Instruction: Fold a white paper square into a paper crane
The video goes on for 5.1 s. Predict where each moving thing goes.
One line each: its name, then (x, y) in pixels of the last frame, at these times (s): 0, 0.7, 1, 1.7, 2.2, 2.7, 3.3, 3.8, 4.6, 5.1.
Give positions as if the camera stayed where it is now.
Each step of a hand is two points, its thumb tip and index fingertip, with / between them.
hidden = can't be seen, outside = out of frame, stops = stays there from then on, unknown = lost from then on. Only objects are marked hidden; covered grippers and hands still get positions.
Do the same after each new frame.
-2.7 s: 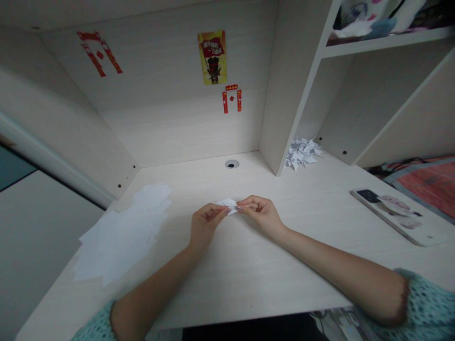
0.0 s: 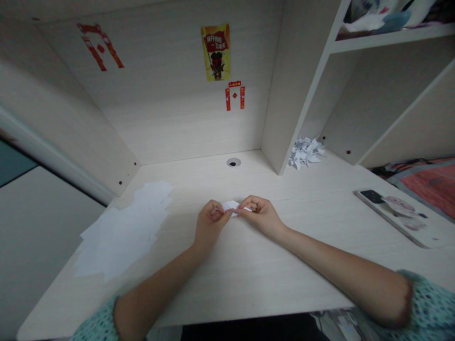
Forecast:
left hand: (234, 211)/(222, 213) (233, 210)/(220, 205) (234, 211)/(222, 205) (235, 213)/(228, 203) (230, 209)/(226, 200) (230, 211)/(229, 204) (228, 208)/(227, 205) (231, 210)/(222, 190) (228, 211)/(231, 209) (229, 211)/(230, 208)
right hand: (237, 211)/(240, 211) (239, 210)/(241, 208) (239, 210)/(241, 209) (237, 214)/(239, 206) (238, 213)/(233, 202) (239, 211)/(233, 202) (239, 207)/(232, 205) (242, 207)/(237, 203) (239, 213)/(235, 209) (239, 211)/(238, 210)

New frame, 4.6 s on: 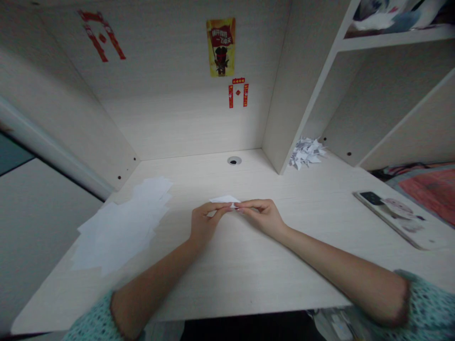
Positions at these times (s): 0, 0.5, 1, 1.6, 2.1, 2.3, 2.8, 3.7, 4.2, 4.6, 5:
left hand: (229, 208)/(231, 206) (230, 208)/(231, 205) (228, 207)/(230, 204) (231, 208)/(232, 205) (231, 209)/(232, 204) (230, 208)/(231, 202) (229, 206)/(231, 201) (229, 206)/(229, 197) (229, 206)/(230, 197) (229, 204)/(229, 198) (227, 202)/(218, 205)
right hand: (240, 210)/(236, 206) (239, 208)/(238, 208) (239, 209)/(242, 208) (239, 210)/(238, 207) (239, 209)/(239, 206) (239, 209)/(238, 205) (240, 207)/(239, 204) (239, 208)/(239, 203) (239, 207)/(239, 204) (239, 208)/(239, 202) (239, 206)/(237, 197)

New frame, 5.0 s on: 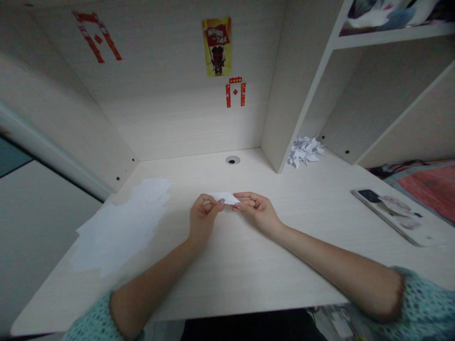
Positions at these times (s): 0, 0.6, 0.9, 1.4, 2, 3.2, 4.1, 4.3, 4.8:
left hand: (225, 202)/(216, 204) (230, 210)/(224, 217) (228, 205)/(217, 210) (225, 203)/(215, 209) (229, 207)/(220, 198) (219, 201)/(214, 195) (228, 207)/(231, 200) (227, 207)/(230, 200) (228, 208)/(231, 205)

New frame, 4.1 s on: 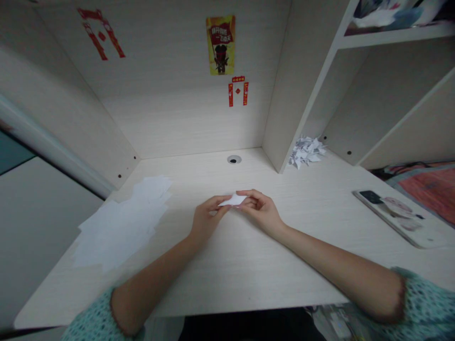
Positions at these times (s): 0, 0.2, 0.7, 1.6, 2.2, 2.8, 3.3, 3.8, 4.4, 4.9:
right hand: (239, 208)/(237, 194) (238, 208)/(235, 195) (239, 208)/(237, 203) stops

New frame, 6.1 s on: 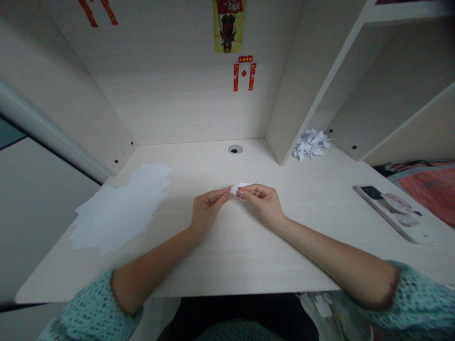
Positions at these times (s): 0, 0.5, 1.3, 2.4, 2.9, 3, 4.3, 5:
folded white origami paper: (237, 189) (237, 188) (242, 187) (246, 189) stops
left hand: (232, 195)/(232, 189) (232, 195)/(232, 189) (236, 199)/(237, 199) (238, 200)/(239, 204) stops
right hand: (240, 193)/(239, 190) (240, 194)/(241, 191) (242, 192)/(255, 185) (240, 193)/(238, 194) (242, 190)/(240, 193) stops

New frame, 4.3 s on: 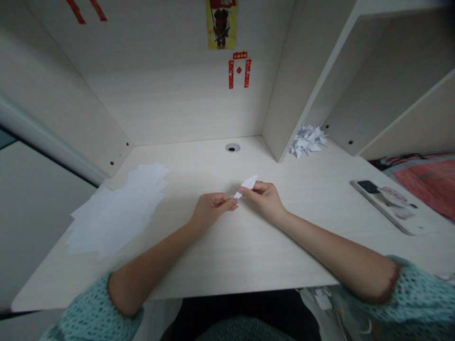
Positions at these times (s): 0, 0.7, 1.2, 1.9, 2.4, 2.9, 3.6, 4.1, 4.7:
folded white origami paper: (246, 186) (245, 185) (244, 187) (238, 194) (238, 197) (229, 188) stops
left hand: (237, 201)/(237, 206) (237, 201)/(237, 206) (236, 200)/(235, 207) (233, 198)/(236, 197) (235, 199)/(234, 197) (225, 188)/(223, 193) (233, 198)/(233, 187) stops
right hand: (240, 190)/(238, 192) (242, 187)/(240, 189) (242, 186)/(244, 192) (236, 195)/(234, 178) (240, 193)/(230, 177) (235, 201)/(235, 193) (236, 198)/(234, 195) stops

